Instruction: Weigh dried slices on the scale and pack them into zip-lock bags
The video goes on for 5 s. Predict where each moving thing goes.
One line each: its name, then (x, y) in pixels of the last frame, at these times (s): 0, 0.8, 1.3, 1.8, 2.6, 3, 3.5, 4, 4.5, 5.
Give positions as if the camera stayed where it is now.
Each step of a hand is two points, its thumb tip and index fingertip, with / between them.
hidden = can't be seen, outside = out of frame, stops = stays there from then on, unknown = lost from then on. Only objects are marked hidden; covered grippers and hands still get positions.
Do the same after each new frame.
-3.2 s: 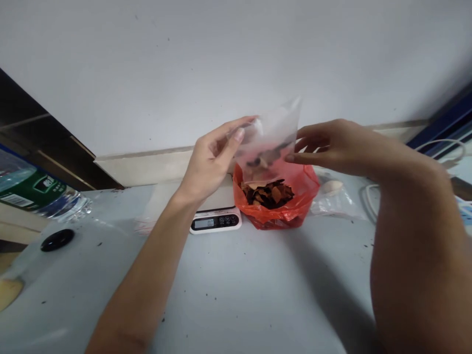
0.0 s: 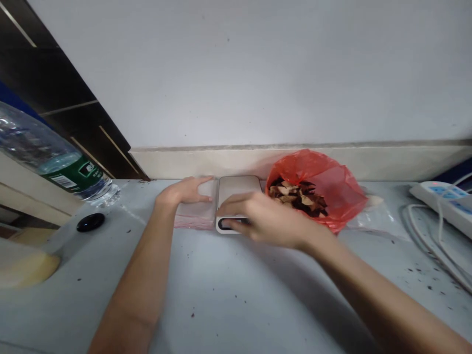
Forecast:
clear zip-lock bag: (198, 206) (210, 200) (210, 200) (210, 200) (210, 200) (210, 200) (210, 200) (210, 200) (210, 200) hidden
clear zip-lock bag: (372, 208) (387, 178) (403, 146) (307, 153) (259, 185) (260, 180) (259, 248) (257, 249) (289, 187) (290, 184)
left hand: (212, 198)/(213, 177) (328, 241)/(313, 227) (338, 172)/(333, 149) (288, 135)/(260, 147) (272, 188)/(274, 198) (258, 173)/(261, 182) (268, 172)/(267, 181) (262, 236)/(261, 230) (263, 173)/(252, 184) (275, 171)/(265, 179)

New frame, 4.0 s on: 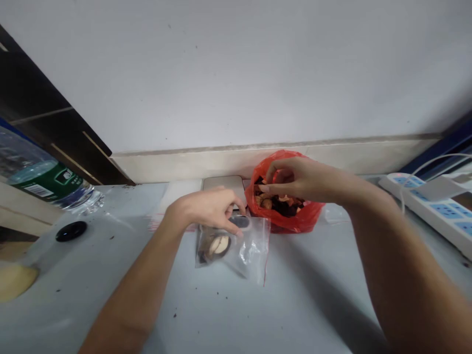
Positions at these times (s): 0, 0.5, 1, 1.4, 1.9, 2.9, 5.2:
clear zip-lock bag: (233, 246) (252, 186) (254, 183) (265, 178) (275, 157) (316, 148) (196, 209)
left hand: (240, 234)/(240, 228) (236, 173)/(227, 184) (246, 171)/(239, 179) (247, 163)/(238, 145) (252, 149)/(233, 129) (326, 124)/(322, 119) (234, 190)/(249, 178)
right hand: (261, 194)/(268, 189) (268, 186)/(275, 181) (264, 187)/(271, 188) (269, 180)/(264, 169) (303, 179)/(294, 158) (305, 186)/(307, 175) (300, 156)/(295, 158)

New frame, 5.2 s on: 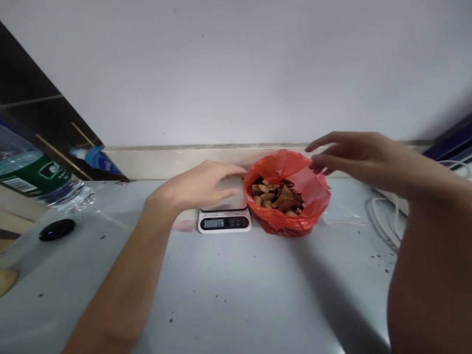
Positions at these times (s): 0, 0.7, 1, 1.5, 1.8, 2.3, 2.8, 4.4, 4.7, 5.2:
clear zip-lock bag: (345, 207) (384, 175) (344, 187) (269, 172) (251, 185) (252, 187) (266, 185) (318, 130) (313, 132) (306, 133)
left hand: (235, 190)/(250, 177) (287, 179)/(287, 175) (298, 130)/(285, 132) (238, 152)/(232, 138) (250, 172)/(239, 171) (243, 184)/(243, 198) (263, 159)/(262, 173) (287, 145)/(276, 139) (285, 152)/(277, 124) (279, 161)/(280, 145)
right hand: (304, 157)/(297, 159) (360, 169)/(370, 168) (331, 181)/(327, 177) (295, 176)/(312, 187) (261, 183)/(278, 187) (258, 181)/(278, 187) (265, 194)/(252, 188) (323, 152)/(324, 159) (320, 156)/(324, 159) (315, 151)/(323, 153)

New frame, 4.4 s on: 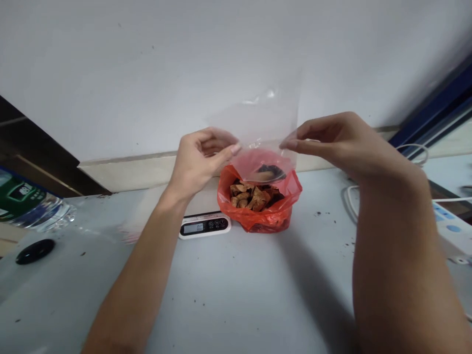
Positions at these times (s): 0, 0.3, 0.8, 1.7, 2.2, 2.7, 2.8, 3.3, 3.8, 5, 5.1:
clear zip-lock bag: (262, 133) (258, 135) (255, 136) (244, 157) (206, 157) (151, 209) (154, 209) (161, 211) (160, 216) (157, 230) (157, 230)
left hand: (244, 148)/(235, 143) (244, 154)/(236, 128) (241, 163)/(243, 148) (214, 142)/(209, 138) (172, 154)/(166, 167) (141, 190)/(135, 202) (147, 198)/(137, 203) (171, 205)/(179, 190) (176, 200)/(176, 180) (199, 212)/(194, 214) (195, 211)/(193, 212)
right hand: (276, 152)/(284, 157) (274, 155)/(283, 157) (269, 152)/(283, 151) (265, 171)/(259, 134) (230, 139)/(238, 141) (143, 238)/(150, 239) (146, 240)/(149, 242) (155, 241)/(150, 240) (199, 221)/(194, 234) (270, 183)/(266, 186) (273, 184)/(269, 186)

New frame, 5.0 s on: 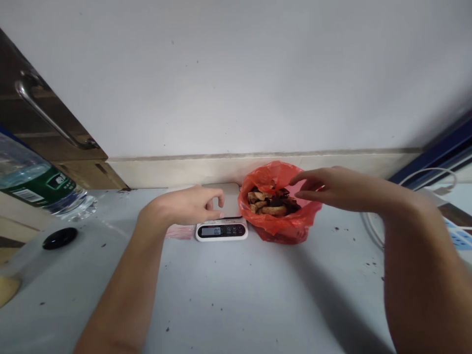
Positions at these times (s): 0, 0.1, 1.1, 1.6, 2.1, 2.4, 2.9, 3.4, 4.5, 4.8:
bunch of dried slices: hidden hidden hidden hidden hidden hidden (280, 195) (216, 202) (213, 207) (213, 207)
left hand: (222, 214)/(215, 216) (218, 213)/(214, 214) (243, 201)/(251, 203) (233, 211)/(232, 206) (214, 214)/(215, 206) (213, 218)/(214, 205) (207, 214)/(211, 203) (188, 208)/(191, 205) (169, 228)/(176, 218) (167, 212)/(174, 211)
right hand: (293, 193)/(286, 195) (296, 194)/(289, 196) (283, 174)/(275, 172) (271, 210)/(267, 207) (273, 206)/(269, 210) (273, 206)/(272, 210) (278, 197)/(278, 198) (224, 197)/(217, 200) (257, 178)/(255, 181) (248, 181)/(248, 185)

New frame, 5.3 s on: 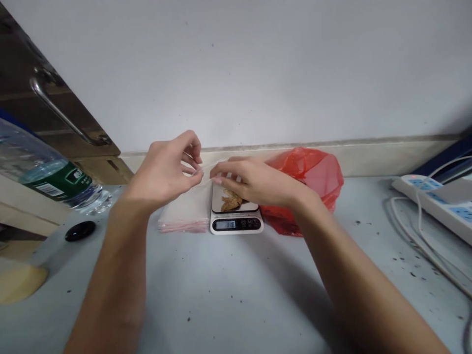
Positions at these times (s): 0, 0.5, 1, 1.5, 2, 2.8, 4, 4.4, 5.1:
clear zip-lock bag: (206, 169) (191, 169) (202, 179) (211, 186) (209, 187) (201, 185) (199, 168) (198, 168) (202, 174)
dark-edged dried slice: hidden (240, 187) (232, 183) (234, 180) (234, 180) (234, 180) (234, 180) (231, 181) (288, 182)
pale dried slice: hidden hidden hidden hidden (290, 174) (236, 188) stops
left hand: (205, 171)/(197, 161) (185, 169)/(186, 168) (197, 176)/(195, 177) (195, 186)/(200, 186) (192, 187)/(198, 186) (191, 186)/(194, 185) (192, 168)/(189, 170) (191, 168)/(190, 171) (194, 173)/(193, 176)
right hand: (217, 181)/(210, 186) (234, 194)/(230, 189) (236, 184)/(235, 174) (289, 192)/(296, 194) (289, 181)/(285, 176) (251, 169)/(240, 168) (227, 170)/(219, 167) (232, 182)/(229, 179) (288, 175)/(290, 177)

